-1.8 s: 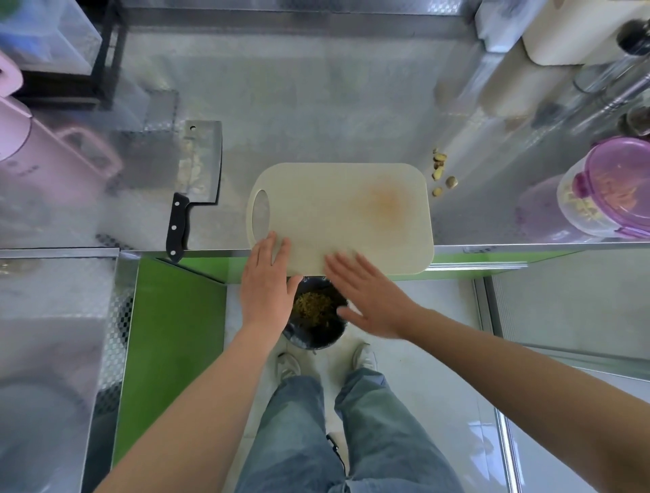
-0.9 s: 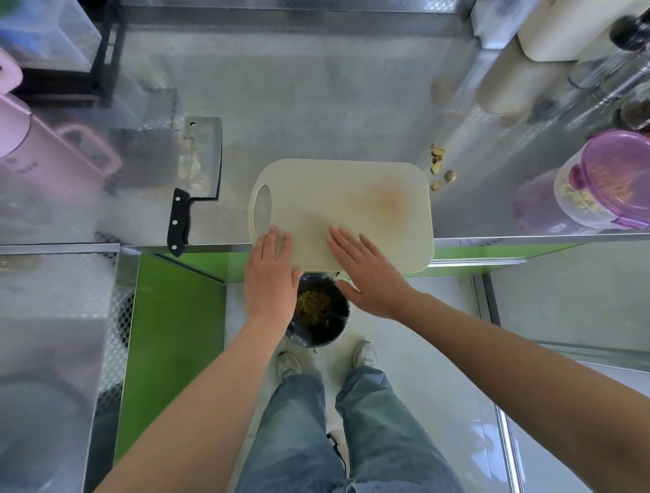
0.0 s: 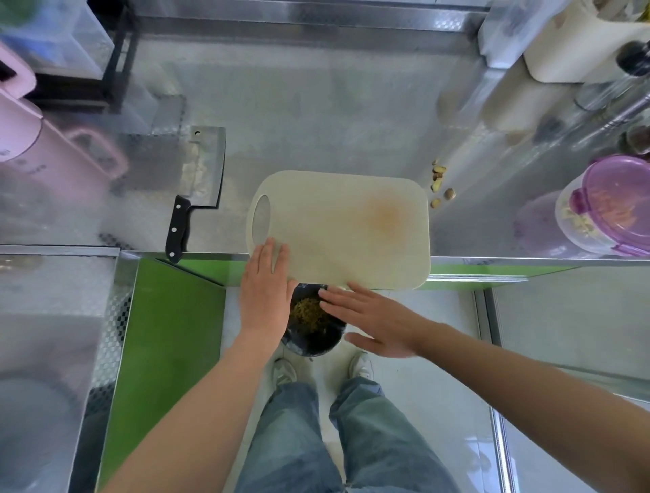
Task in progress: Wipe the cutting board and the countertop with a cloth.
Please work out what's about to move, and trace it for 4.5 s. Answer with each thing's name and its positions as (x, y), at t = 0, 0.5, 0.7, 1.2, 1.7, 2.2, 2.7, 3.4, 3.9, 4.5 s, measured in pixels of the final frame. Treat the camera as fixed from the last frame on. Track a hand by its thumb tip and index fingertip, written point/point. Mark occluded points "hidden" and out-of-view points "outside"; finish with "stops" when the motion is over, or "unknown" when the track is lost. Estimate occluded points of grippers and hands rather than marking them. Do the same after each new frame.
left hand: (292, 278)/(282, 245) (298, 260)/(286, 228) (306, 266)/(298, 233) (293, 258)/(294, 260) outside unknown
right hand: (343, 330)/(323, 295) (358, 294)/(340, 262) (366, 279)/(349, 247) (339, 233)/(324, 235) outside/(8, 119) unknown

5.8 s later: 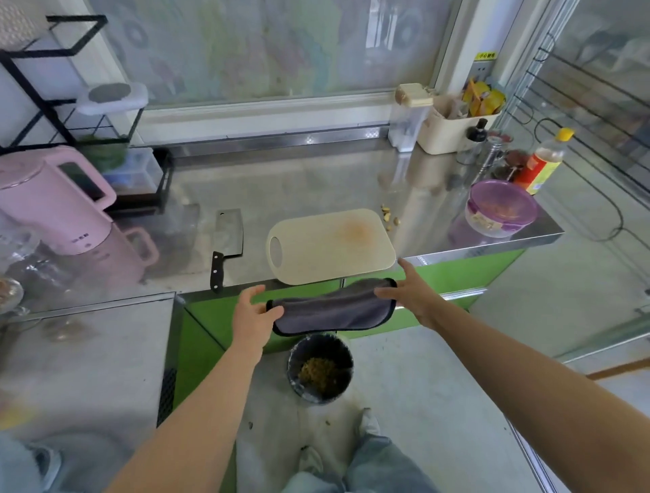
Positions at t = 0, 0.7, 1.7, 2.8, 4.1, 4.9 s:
gray cloth with black trim: (331, 309) (357, 305) (363, 259) (334, 251) (329, 276) (345, 256)
left hand: (284, 311)/(269, 292) (321, 272)/(327, 302) (351, 241)/(353, 252) (317, 265)/(303, 241) (310, 282)/(297, 248) (309, 283)/(297, 249)
right hand: (374, 297)/(391, 264) (358, 286)/(354, 281) (363, 253)/(357, 257) (349, 258)/(331, 253) (347, 282)/(325, 274) (357, 268)/(342, 254)

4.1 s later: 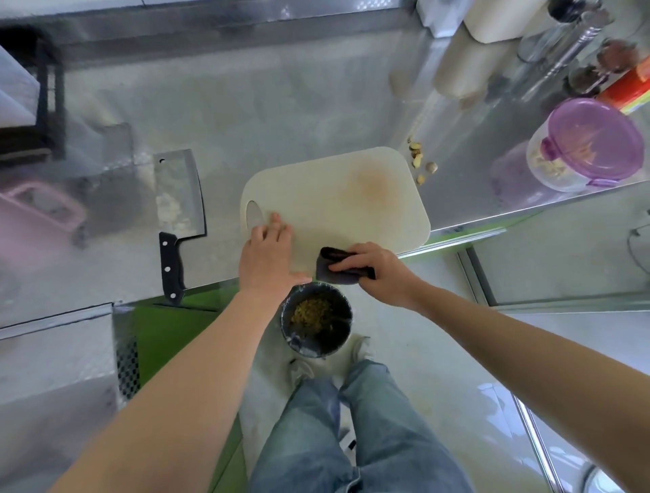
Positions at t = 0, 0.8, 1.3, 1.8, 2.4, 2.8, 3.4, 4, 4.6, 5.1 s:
gray cloth with black trim: (340, 266) (363, 235) (376, 223) (386, 215) (362, 233) (350, 217) (345, 258) (363, 177) (349, 279) (343, 237)
left hand: (313, 275)/(289, 222) (311, 276)/(289, 223) (323, 275)/(290, 215) (322, 275)/(290, 213) (317, 260)/(291, 220) (311, 256)/(291, 225) (307, 266)/(292, 226) (300, 268)/(290, 219) (301, 270)/(291, 217) (278, 265)/(290, 215)
right hand: (366, 275)/(334, 264) (380, 254)/(358, 231) (390, 246)/(372, 220) (399, 238)/(383, 211) (380, 251)/(355, 230) (364, 234)/(343, 217) (367, 259)/(341, 261) (378, 199)/(359, 171) (367, 270)/(345, 277) (363, 253)/(336, 247)

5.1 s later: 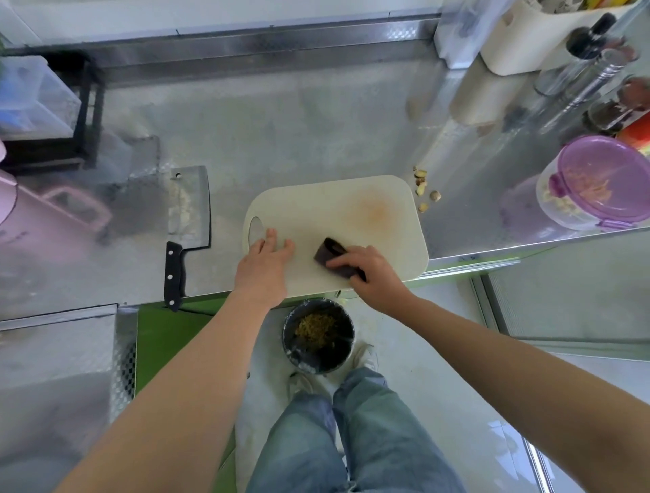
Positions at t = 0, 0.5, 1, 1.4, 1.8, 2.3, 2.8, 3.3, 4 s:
cream plastic cutting board: (335, 235) (335, 235) (335, 235) (335, 235) (335, 235) (328, 235) (191, 223) (172, 223) (160, 223)
gray cloth with black trim: (337, 259) (371, 245) (403, 236) (349, 286) (356, 337) (373, 296) (308, 276) (301, 285) (505, 214)
left hand: (273, 280)/(290, 233) (290, 296)/(288, 234) (291, 296)/(288, 234) (292, 295)/(289, 233) (294, 296)/(289, 235) (249, 253)/(229, 253) (135, 277)/(143, 283) (161, 291)/(129, 307) (386, 236)/(368, 202)
right hand: (356, 276)/(329, 268) (388, 268)/(365, 245) (413, 263)/(398, 234) (368, 299)/(345, 282) (356, 322)/(346, 328) (374, 262)/(376, 277) (300, 243)/(291, 245) (291, 275)/(296, 256) (513, 211)/(511, 184)

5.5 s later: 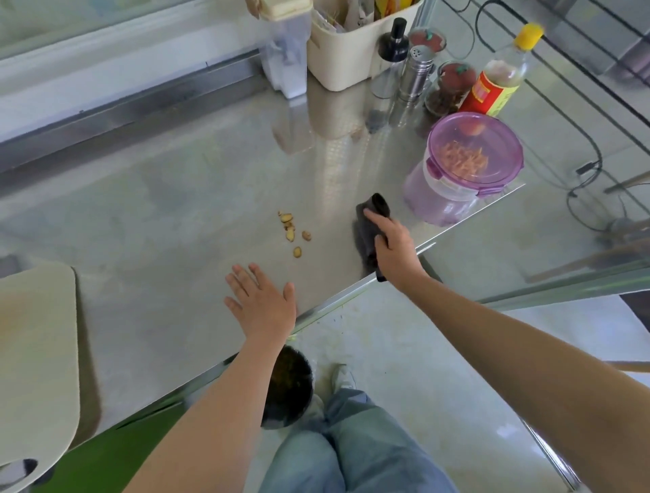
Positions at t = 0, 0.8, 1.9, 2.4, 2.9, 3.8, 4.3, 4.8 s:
gray cloth with black trim: (371, 234) (357, 248) (483, 191) (485, 179) (413, 202) (321, 240) (317, 211) (311, 200)
round food container with purple lid: (470, 159) (470, 159) (387, 154) (387, 125) stops
bunch of ginger slices: (292, 233) (292, 233) (292, 233) (292, 233) (292, 233) (290, 233) (279, 246) (279, 246)
left hand: (285, 280)/(246, 262) (285, 286)/(243, 263) (402, 171)/(403, 184) (379, 191)/(374, 193) (367, 222)/(362, 196) (258, 278)/(243, 262) (260, 289)/(227, 266) (260, 303)/(221, 272)
right hand: (385, 237)/(368, 211) (373, 249)/(347, 235) (468, 168)/(470, 168) (500, 184)/(508, 154) (438, 206)/(412, 186) (347, 243)/(324, 227) (337, 217)/(326, 192) (319, 209)/(312, 182)

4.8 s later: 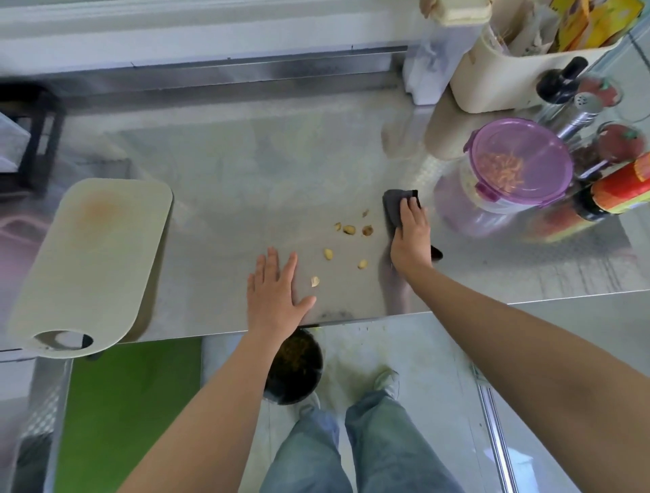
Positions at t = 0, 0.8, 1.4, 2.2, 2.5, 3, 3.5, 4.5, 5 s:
gray cloth with black trim: (400, 213) (417, 257) (382, 266) (297, 268) (288, 271) (269, 277) (247, 295) (250, 292) (211, 320)
bunch of ginger slices: (343, 245) (343, 245) (343, 245) (293, 290) (292, 290) (286, 295) (273, 315) hidden hidden
left hand: (314, 291)/(291, 248) (295, 329)/(260, 272) (276, 340)/(259, 279) (231, 333)/(213, 290) (226, 326)/(212, 290) (225, 329)/(213, 290) (208, 326)/(207, 290) (183, 328)/(192, 291) (170, 338)/(175, 302)
right hand: (405, 225)/(409, 197) (429, 279)/(426, 243) (387, 290)/(396, 254) (316, 278)/(309, 250) (303, 293)/(291, 264) (292, 293)/(280, 265) (267, 317)/(249, 292) (268, 314)/(252, 287) (239, 333)/(208, 322)

